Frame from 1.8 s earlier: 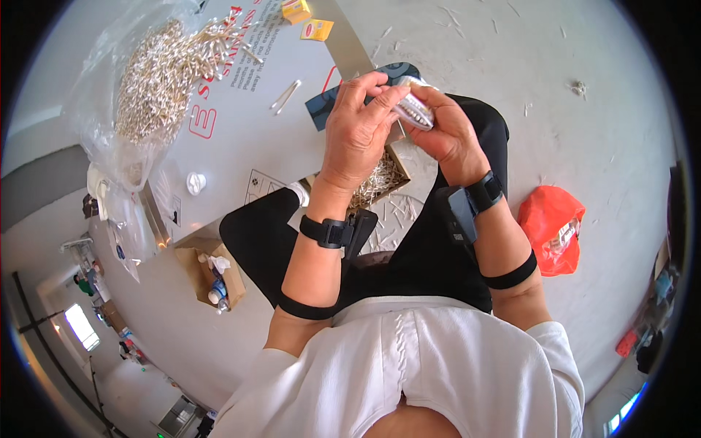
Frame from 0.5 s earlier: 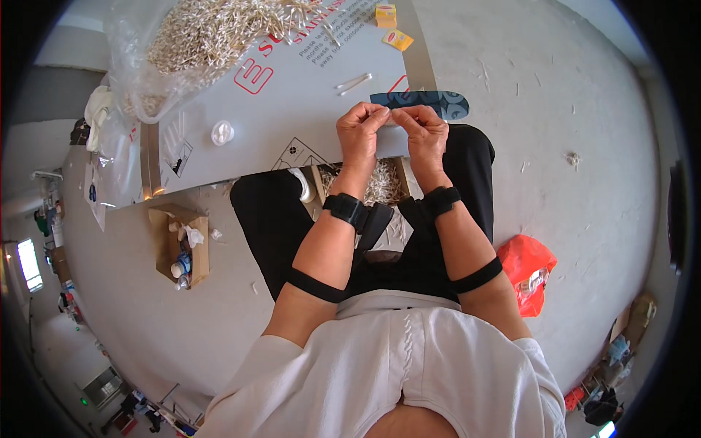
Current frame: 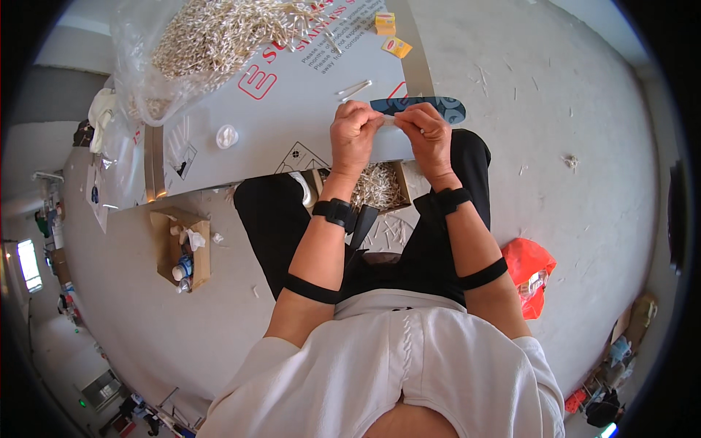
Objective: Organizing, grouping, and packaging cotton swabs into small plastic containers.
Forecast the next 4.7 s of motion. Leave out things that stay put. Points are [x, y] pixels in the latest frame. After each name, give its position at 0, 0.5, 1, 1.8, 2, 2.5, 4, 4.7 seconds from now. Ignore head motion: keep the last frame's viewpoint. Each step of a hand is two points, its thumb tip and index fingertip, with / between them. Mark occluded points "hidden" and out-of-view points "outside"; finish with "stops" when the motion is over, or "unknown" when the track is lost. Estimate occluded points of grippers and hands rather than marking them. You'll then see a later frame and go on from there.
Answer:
clear packet of cotton swabs with yellow label: [388, 119] [371, 121] [372, 131] [368, 130] [368, 149] [369, 162] [372, 142] [378, 133]
left hand: [382, 121]/[379, 114] [364, 139]/[365, 135] [372, 162]/[373, 131] [356, 146]/[357, 141] [350, 139]/[353, 133] [349, 144]/[353, 142] [350, 138]/[355, 136] [366, 129]/[367, 128]
right hand: [398, 123]/[399, 115] [389, 138]/[390, 139] [384, 158]/[382, 155] [384, 144]/[388, 145] [388, 137]/[391, 135] [386, 152]/[391, 148] [393, 134]/[382, 130] [391, 126]/[386, 132]

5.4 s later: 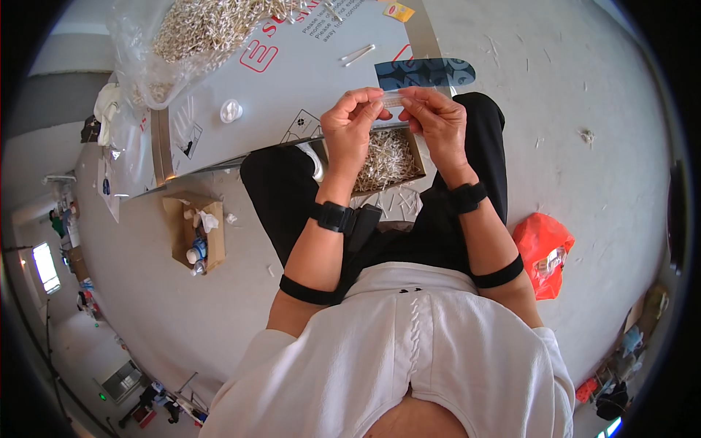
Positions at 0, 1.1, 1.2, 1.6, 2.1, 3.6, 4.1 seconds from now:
clear packet of cotton swabs with yellow label: [391, 100] [357, 137] [381, 152] [392, 170] [380, 204] [384, 206] [393, 180]
left hand: [380, 102]/[381, 95] [329, 147]/[335, 142] [349, 168]/[358, 160] [378, 214]/[348, 173] [412, 223]/[399, 194] [413, 215]/[410, 203] [389, 202]/[381, 174]
right hand: [405, 99]/[400, 91] [453, 115]/[446, 121] [442, 114]/[396, 154] [394, 185]/[380, 172] [381, 204]/[369, 189] [375, 200]/[367, 181] [381, 188]/[373, 166]

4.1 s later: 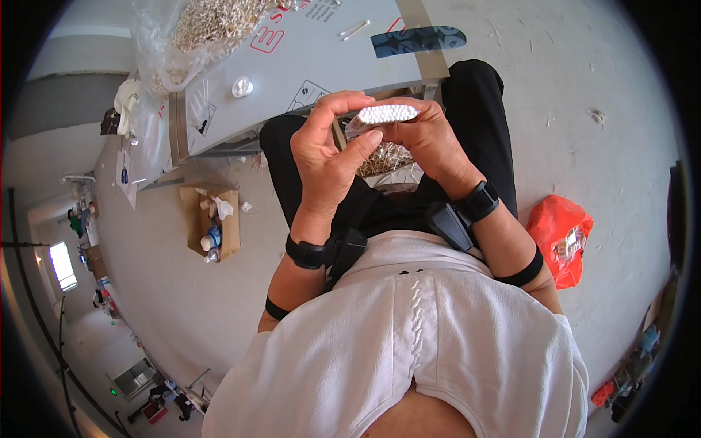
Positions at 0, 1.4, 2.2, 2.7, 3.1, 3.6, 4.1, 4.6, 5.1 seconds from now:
clear packet of cotton swabs with yellow label: [383, 117] [386, 118] [371, 115] [370, 116] [367, 117] [365, 113] [358, 113] [365, 117] [364, 112]
left hand: [379, 134]/[367, 104] [379, 130]/[368, 105] [374, 125]/[367, 106] [352, 111]/[345, 97] [344, 110]/[337, 95] [341, 106]/[330, 84] [329, 106]/[322, 85] [340, 109]/[345, 96] [341, 111]/[345, 97]
right hand: [376, 131]/[366, 111] [379, 125]/[370, 107] [382, 133]/[372, 118] [381, 126]/[378, 117] [382, 121]/[381, 118] [386, 112]/[380, 116] [387, 111]/[383, 107] [388, 111]/[390, 114] [398, 96]/[379, 104]

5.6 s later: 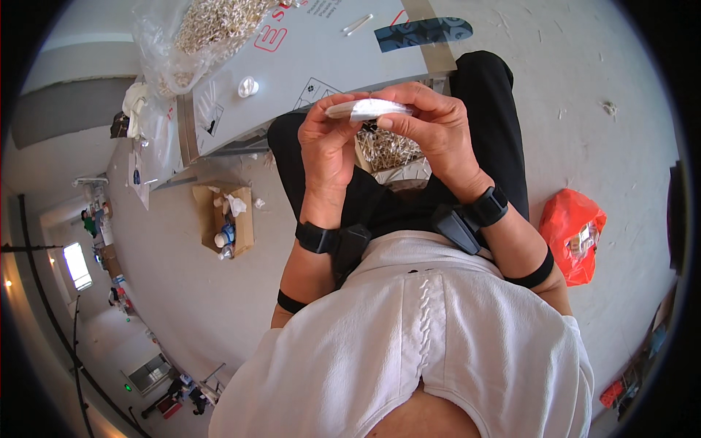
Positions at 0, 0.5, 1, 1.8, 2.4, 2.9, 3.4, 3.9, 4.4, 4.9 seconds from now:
clear packet of cotton swabs with yellow label: [368, 109] [358, 114] [422, 90] hidden hidden hidden hidden hidden hidden hidden
small empty clear plastic bag: hidden hidden hidden hidden hidden hidden hidden [221, 88] [225, 93] [290, 72]
left hand: [357, 117]/[345, 96] [350, 113]/[343, 81] [378, 108]/[375, 90] [366, 104]/[372, 101] [334, 107]/[338, 113] [256, 111]/[248, 107] [260, 93]/[256, 95] [247, 94]/[245, 97] [234, 96]/[230, 102] [302, 79]/[292, 82]
right hand: [382, 120]/[376, 98] [371, 145]/[366, 107] [432, 91]/[438, 93] [563, 173]/[557, 173] [421, 62]/[416, 62] [379, 65]/[377, 62] [372, 64]/[368, 62] [373, 63]/[369, 62] [379, 63]/[375, 62] [362, 56]/[365, 41]

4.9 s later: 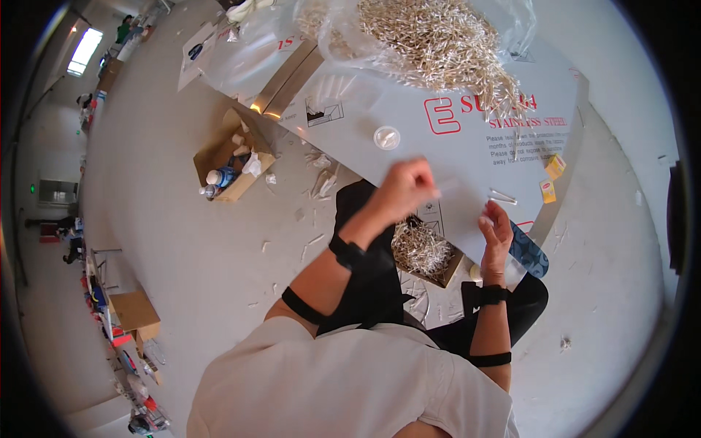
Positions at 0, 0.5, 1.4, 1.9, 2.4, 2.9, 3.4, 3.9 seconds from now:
small empty clear plastic bag: [440, 194] [447, 281] [449, 308] [496, 313] [511, 308] [503, 296] [513, 304] [510, 304]
left hand: [435, 195]/[427, 190] [445, 284]/[443, 274] [449, 300]/[440, 295] [496, 303]/[490, 302] [502, 298]/[495, 298] [498, 285]/[493, 286] [509, 290]/[500, 291] [504, 289]/[500, 292]
right hand: [481, 219]/[490, 202] [451, 277]/[450, 276] [454, 305]/[453, 305] [495, 301]/[487, 305] [497, 302]/[492, 304] [490, 293]/[489, 294] [502, 299]/[492, 301] [504, 297]/[494, 301]

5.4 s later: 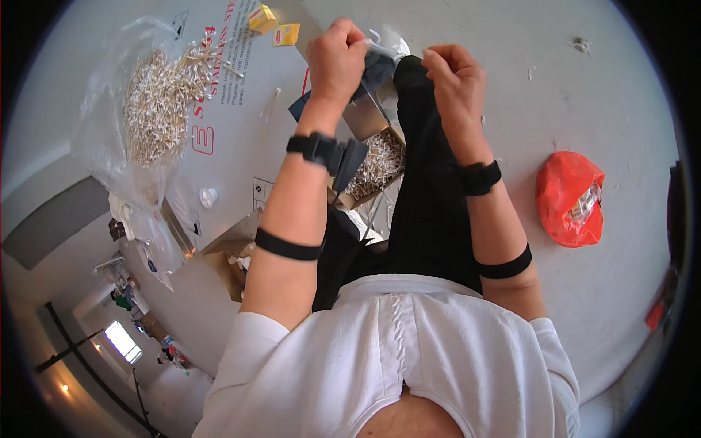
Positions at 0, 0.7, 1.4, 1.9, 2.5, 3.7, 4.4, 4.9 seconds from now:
small empty clear plastic bag: [382, 46] [382, 49] [370, 65] [377, 71] stops
handful of cotton swabs: hidden hidden hidden hidden hidden [194, 91] [240, 102] [240, 102]
left hand: [368, 41]/[362, 40] [374, 47]/[367, 43] [352, 52]/[357, 44] [342, 71]/[344, 67] [268, 121]/[258, 116] [210, 95]/[203, 98] [225, 109]/[219, 102] [255, 136]/[238, 135]
right hand: [426, 52]/[423, 52] [393, 55]/[392, 62] [378, 79]/[380, 85] [364, 102]/[373, 105] [320, 118]/[319, 112] [297, 130]/[287, 118] unknown

